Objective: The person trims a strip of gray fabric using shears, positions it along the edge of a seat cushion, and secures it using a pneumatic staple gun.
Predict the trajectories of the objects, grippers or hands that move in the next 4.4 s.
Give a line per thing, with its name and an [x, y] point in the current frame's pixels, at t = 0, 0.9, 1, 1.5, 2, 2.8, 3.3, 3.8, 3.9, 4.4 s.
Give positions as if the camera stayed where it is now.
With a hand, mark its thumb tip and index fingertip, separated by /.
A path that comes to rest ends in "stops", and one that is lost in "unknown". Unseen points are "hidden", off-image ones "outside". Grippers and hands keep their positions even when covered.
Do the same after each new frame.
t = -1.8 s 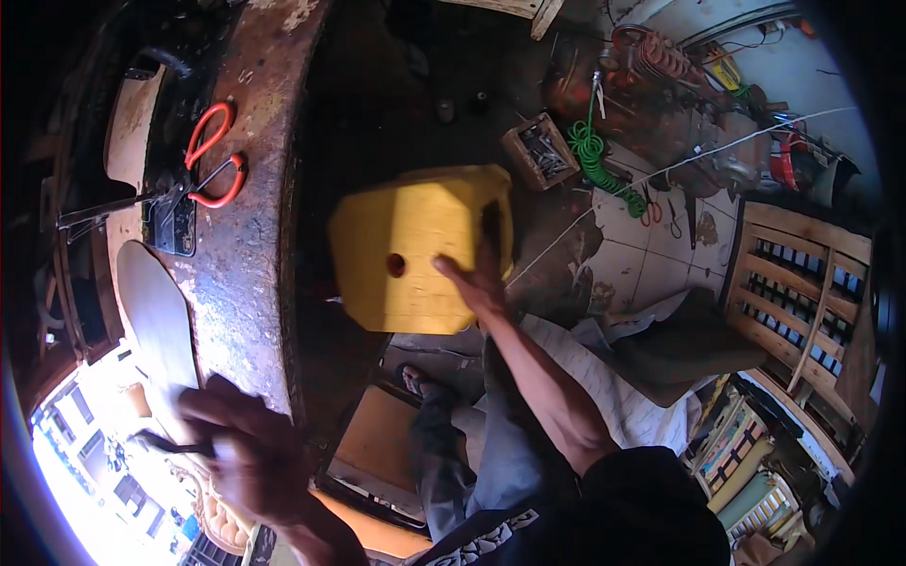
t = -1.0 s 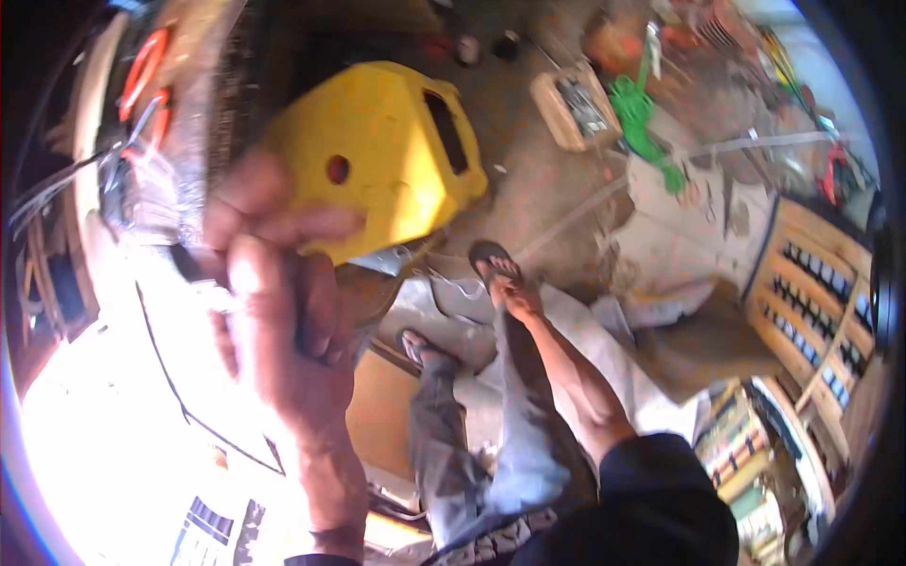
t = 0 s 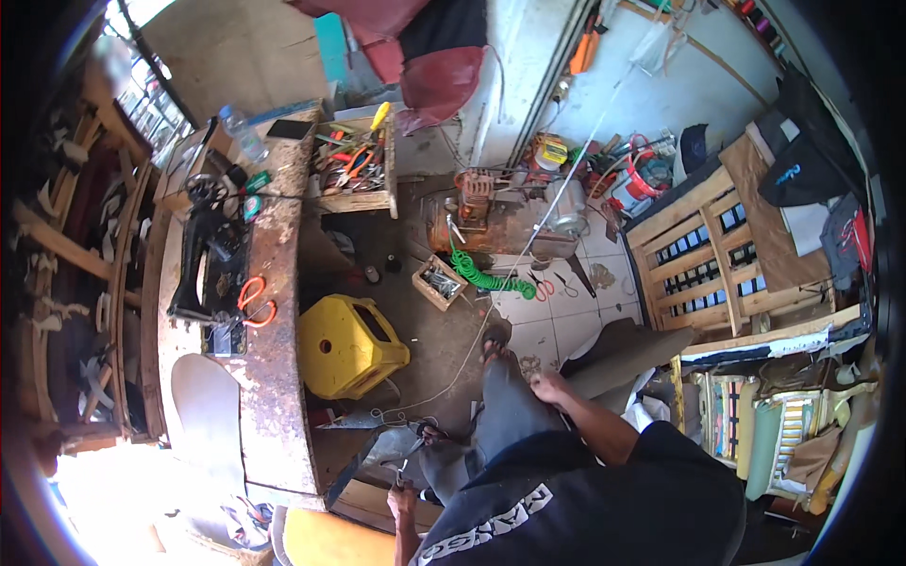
gray fabric strip: [403, 464] hidden hidden hidden hidden hidden [523, 302] [510, 348] [509, 361] [480, 396]
white power plug with cord: hidden [618, 158] [618, 158] [625, 151] [594, 106] [572, 92] [568, 91] stops
left hand: [409, 482]/[406, 486] [524, 287]/[517, 298] [527, 283]/[522, 294] [527, 278]/[524, 288] [529, 279]/[528, 288] [524, 292]/[526, 298] [526, 312]/[528, 320] [528, 371]/[527, 385] [529, 386]/[528, 399] [506, 433]/[505, 440]
right hand: [529, 385]/[530, 386] [605, 194]/[606, 195] [612, 174]/[616, 176] [619, 160]/[623, 167] [574, 130]/[573, 125] [552, 104]/[545, 109] [550, 100]/[546, 104] [607, 192]/[607, 193] [608, 264]/[610, 272] [579, 349]/[578, 348]

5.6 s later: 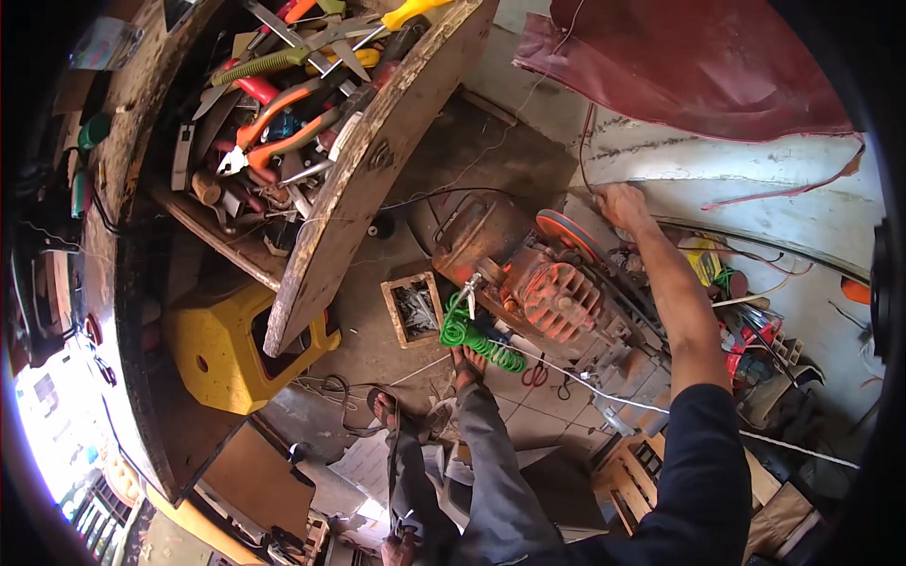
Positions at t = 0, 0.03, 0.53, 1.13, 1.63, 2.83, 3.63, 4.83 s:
gray fabric strip: [394, 467] [394, 468] [399, 460] [404, 457] [408, 457] [389, 471] [371, 491] hidden
thin black cable: [545, 195] [536, 192] [499, 170] [478, 198] [552, 66] hidden hidden hidden
blue pneumatic staple gun: hidden hidden hidden hidden hidden [484, 315] [559, 458] hidden
green coiled air hose: [474, 340] [474, 340] [474, 340] [474, 340] [474, 340] [474, 340] [475, 454] hidden
left hand: [406, 529]/[413, 526] [407, 529]/[414, 526] [412, 519]/[418, 522] [421, 516]/[427, 518] [414, 520]/[421, 521] [394, 540]/[386, 540] [364, 538]/[369, 538] outside
right hand: [598, 198]/[600, 196] [597, 193]/[599, 192] [537, 177]/[541, 174] [519, 197]/[507, 195] [563, 94]/[559, 95] [489, 330]/[497, 313] [542, 451]/[546, 449] unknown

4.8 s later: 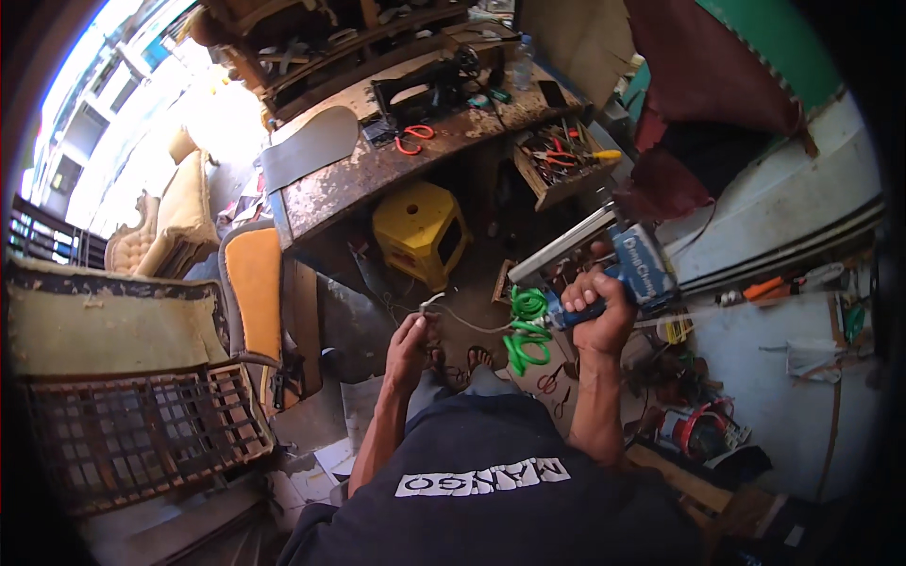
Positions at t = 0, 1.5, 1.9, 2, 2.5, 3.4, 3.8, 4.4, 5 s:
gray fabric strip: hidden hidden hidden hidden hidden [231, 245] [254, 241] stops
blue pneumatic staple gun: [623, 269] [326, 208] [315, 203] [321, 201] [328, 186] [304, 182] stops
green coiled air hose: [528, 328] [332, 256] [314, 248] [320, 252] [344, 222] [330, 219] stops
left hand: [424, 321]/[433, 319] [107, 381]/[106, 378] [240, 329]/[243, 336] [233, 331]/[237, 338] [219, 339]/[223, 346] [224, 242]/[221, 246] [245, 237]/[244, 239] [246, 237]/[246, 234] [252, 241]/[250, 232]
right hand: [596, 274]/[589, 250] [327, 227]/[338, 228] [313, 216]/[330, 213] [317, 217]/[333, 212] [329, 200]/[334, 174] [241, 241]/[243, 246] [263, 236]/[266, 241] stops

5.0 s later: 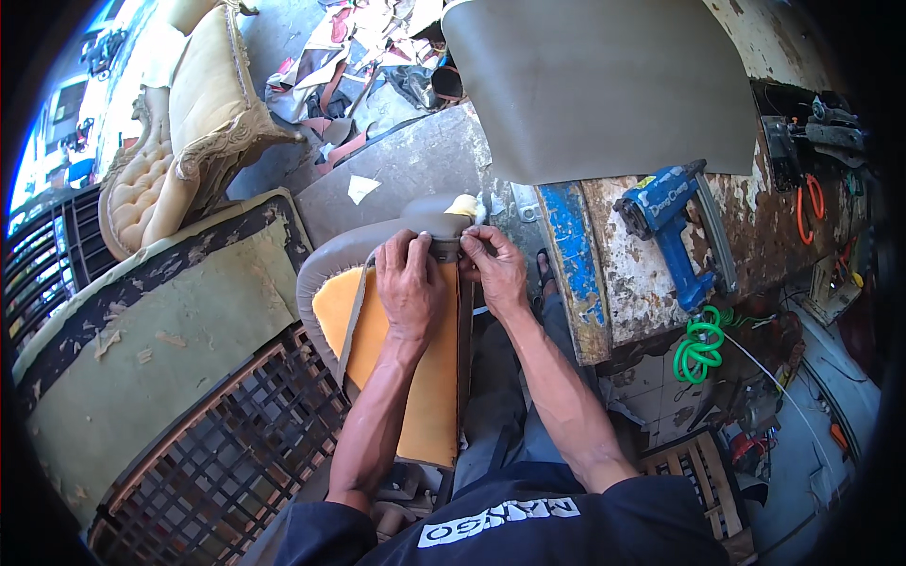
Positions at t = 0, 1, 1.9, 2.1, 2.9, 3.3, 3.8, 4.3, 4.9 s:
gray fabric strip: [443, 250] [461, 249] [474, 246] [475, 240] [463, 247] [449, 248] [447, 252] [444, 249] [368, 300]
left hand: [433, 253]/[427, 231] [452, 253]/[449, 244] [459, 250]/[454, 242] [463, 250]/[458, 241] [456, 244]/[450, 231] [451, 246]/[445, 231] [448, 245]/[447, 227] [452, 244]/[449, 228] [445, 244]/[442, 228]
right hand: [464, 239]/[463, 235] [473, 253]/[471, 239] [497, 242]/[493, 257] [483, 247]/[488, 225] [465, 244]/[459, 252] [451, 244]/[452, 245] [446, 251]/[450, 242] [446, 250]/[453, 241] [661, 272]/[691, 230]

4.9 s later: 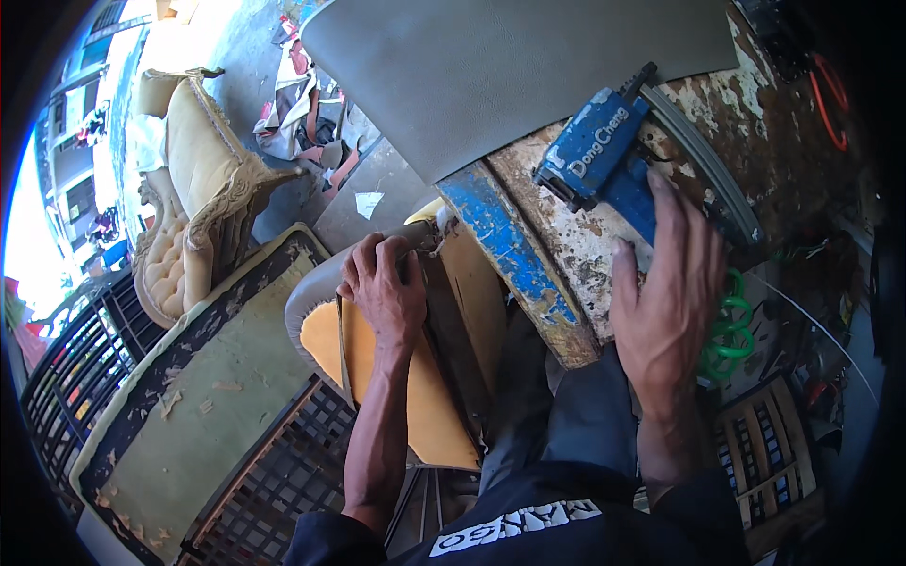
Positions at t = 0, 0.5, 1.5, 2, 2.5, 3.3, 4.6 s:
gray fabric strip: [344, 333] [328, 339] [323, 337] [324, 333] [329, 336] [389, 270] [394, 271]
blue pneumatic staple gun: [616, 156] [492, 336] [447, 260] [447, 263] [449, 262] [499, 331] [470, 335]
green coiled air hose: [728, 333] [526, 444] [504, 318] [508, 321] [511, 319] [565, 400] [503, 453]
left hand: [411, 257]/[400, 244] [394, 261]/[382, 247] [381, 267]/[370, 256] [382, 266]/[371, 254] [386, 265]/[375, 254] [375, 286]/[362, 271] [378, 266]/[368, 271]
right hand: [641, 240]/[663, 173] [487, 384]/[488, 354] [449, 290]/[432, 261] [452, 292]/[445, 241] [458, 288]/[454, 235] [493, 367]/[492, 348] [453, 368]/[452, 379]

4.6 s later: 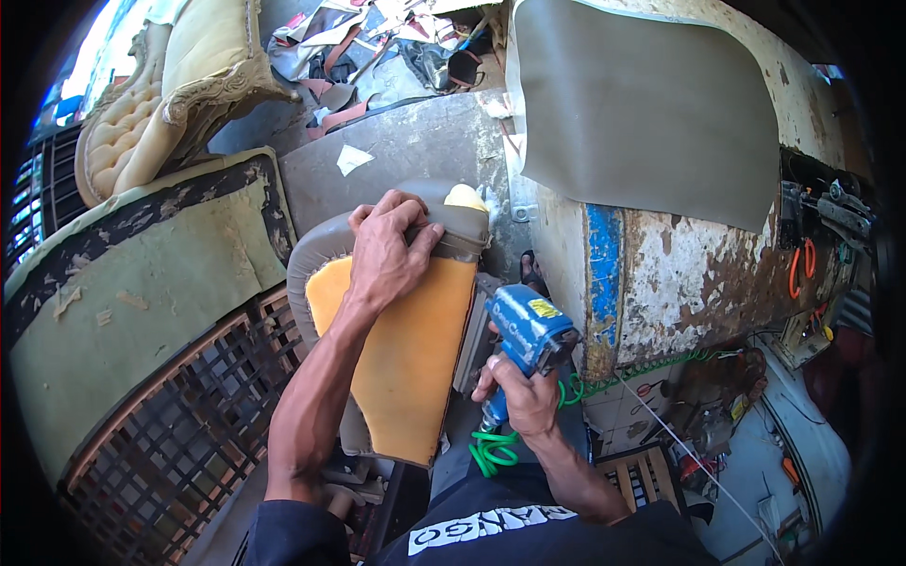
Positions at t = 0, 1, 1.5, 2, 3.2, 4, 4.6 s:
gray fabric strip: [450, 246] [462, 245] [423, 242] [425, 243] [378, 239] stops
blue pneumatic staple gun: [521, 333] [518, 295] [518, 294] [488, 290] [465, 277] [429, 274] [422, 272]
green coiled air hose: [494, 450] [481, 432] [483, 428] [445, 443] [439, 432] [417, 432] [414, 432]
orange and gray seat cushion: [396, 340] [395, 336] [389, 335] [387, 339] [374, 343] [370, 347] [365, 349]
left hand: [436, 233]/[418, 234] [447, 235]/[433, 234] [397, 233]/[383, 231] [406, 231]/[393, 231] [355, 238]/[343, 242] [361, 234]/[347, 240] [360, 233]/[350, 237]
right hand: [492, 360]/[484, 370] [482, 323]/[488, 301] [482, 322]/[490, 297] [447, 325]/[453, 297] [431, 308]/[437, 287] [395, 312]/[404, 286] [393, 309]/[400, 288]

